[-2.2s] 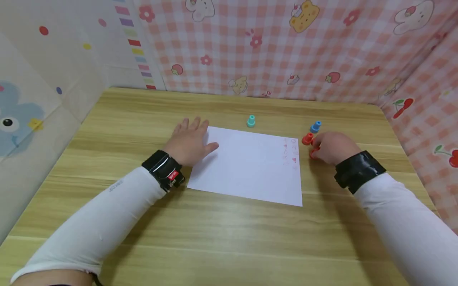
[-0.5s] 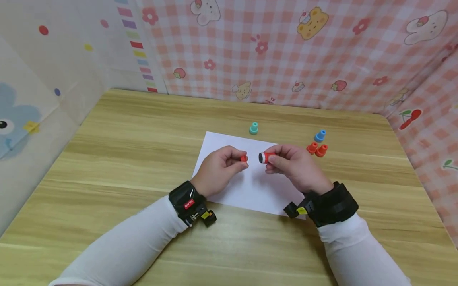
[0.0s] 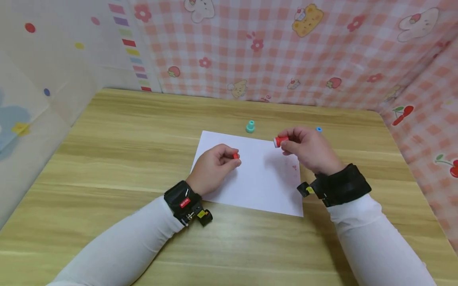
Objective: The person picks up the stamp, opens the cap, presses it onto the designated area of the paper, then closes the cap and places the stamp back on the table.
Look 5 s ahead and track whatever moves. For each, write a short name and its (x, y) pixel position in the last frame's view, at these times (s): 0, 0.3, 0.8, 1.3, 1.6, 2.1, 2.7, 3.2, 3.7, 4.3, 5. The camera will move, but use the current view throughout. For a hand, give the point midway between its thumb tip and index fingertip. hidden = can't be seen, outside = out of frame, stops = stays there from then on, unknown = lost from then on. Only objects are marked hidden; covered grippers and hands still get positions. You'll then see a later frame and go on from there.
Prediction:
red stamp: (281, 141) (285, 139) (280, 144) (280, 144) (279, 144) (279, 146) (276, 145) (274, 145) (256, 156) (251, 160) (248, 159)
right hand: (276, 141) (279, 140) (276, 140) (275, 140) (274, 141) (275, 142) (274, 141) (270, 142) (254, 154) (248, 158) (243, 158)

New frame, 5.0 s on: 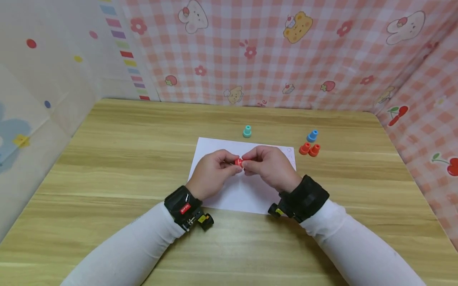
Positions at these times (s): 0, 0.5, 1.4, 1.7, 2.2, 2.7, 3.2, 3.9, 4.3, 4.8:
red stamp: (242, 163) (253, 149) (292, 132) stops
red stamp cap: (237, 162) (248, 151) (291, 134) (291, 136) hidden hidden hidden hidden hidden (292, 135)
mint green stamp: (247, 131) (247, 131) (247, 131) (247, 131) (247, 131) (247, 131) (247, 133) (254, 130) (246, 138) (239, 150)
mint green stamp cap: (247, 135) (247, 135) (247, 135) (247, 135) (247, 135) (247, 135) (247, 136) (253, 132) (243, 139) (234, 152)
left hand: (239, 165) (239, 160) (221, 158) (219, 157) unknown
right hand: (240, 162) (249, 149) (288, 126) (288, 127) (280, 122) (245, 128) (243, 132) (250, 129) (244, 137) (237, 150)

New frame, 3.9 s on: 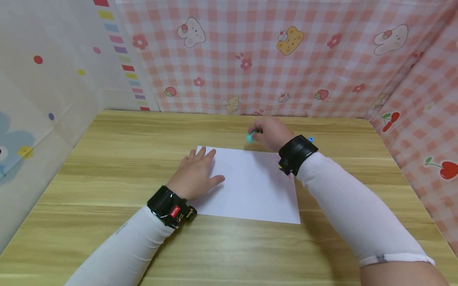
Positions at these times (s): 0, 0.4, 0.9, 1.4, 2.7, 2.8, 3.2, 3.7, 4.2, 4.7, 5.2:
mint green stamp: (251, 137) (244, 145) (237, 156) (233, 161) (234, 163) (234, 163) (234, 163) (234, 163) (244, 156) (268, 150) (271, 157)
mint green stamp cap: (250, 139) (241, 145) (232, 158) (227, 162) (227, 164) (227, 164) (227, 164) (227, 164) (224, 161) stops
left hand: (219, 163) (220, 158) (225, 157) (230, 162) (228, 164) (228, 164) (228, 165) (228, 165) (226, 163) stops
right hand: (248, 136) (242, 144) (235, 156) (231, 162) (231, 165) (231, 165) (230, 164) (231, 164) (241, 156) (265, 149) (269, 156)

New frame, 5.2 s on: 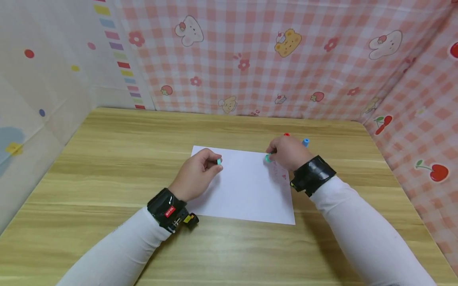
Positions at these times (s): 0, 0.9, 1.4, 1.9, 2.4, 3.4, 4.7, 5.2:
mint green stamp: (268, 158) (267, 160) (267, 161) (268, 161) (267, 160) (267, 160) (248, 157) (238, 165)
mint green stamp cap: (219, 162) (219, 163) (220, 163) (220, 163) (221, 165) (221, 164) (227, 164) (230, 165)
left hand: (221, 163) (221, 164) (222, 164) (222, 164) (223, 165) (224, 164) (229, 164) (231, 166)
right hand: (265, 156) (264, 159) (265, 159) (264, 158) (264, 158) (264, 157) (246, 155) (238, 164)

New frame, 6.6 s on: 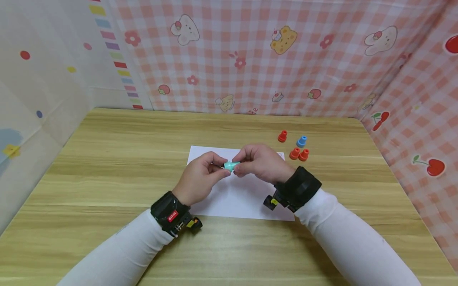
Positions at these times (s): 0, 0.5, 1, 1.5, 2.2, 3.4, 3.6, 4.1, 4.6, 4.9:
mint green stamp: (233, 166) (231, 167) (258, 135) (268, 133) (269, 137) stops
mint green stamp cap: (226, 166) (225, 168) (255, 139) (267, 136) (269, 140) stops
left hand: (228, 167) (229, 168) (220, 171) (210, 170) (211, 172) unknown
right hand: (232, 165) (232, 165) (255, 135) (265, 131) (266, 133) (267, 132) (277, 127) (297, 134) stops

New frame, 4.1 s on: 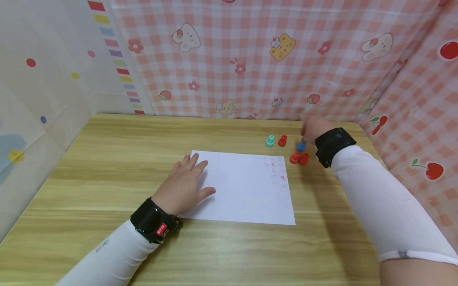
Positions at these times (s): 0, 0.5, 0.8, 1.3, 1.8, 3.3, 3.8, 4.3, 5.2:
blue stamp: (301, 145) (301, 146) (300, 144) (290, 133) (276, 136) (236, 163) (235, 163) (233, 166) (244, 159)
blue stamp cap: (301, 149) (300, 149) (299, 147) (287, 135) (272, 139) (229, 165) (228, 165) (227, 167) (220, 162)
right hand: (297, 138) (297, 143) (296, 140) (287, 132) (275, 137) (235, 162) (231, 165) (229, 167) (241, 157)

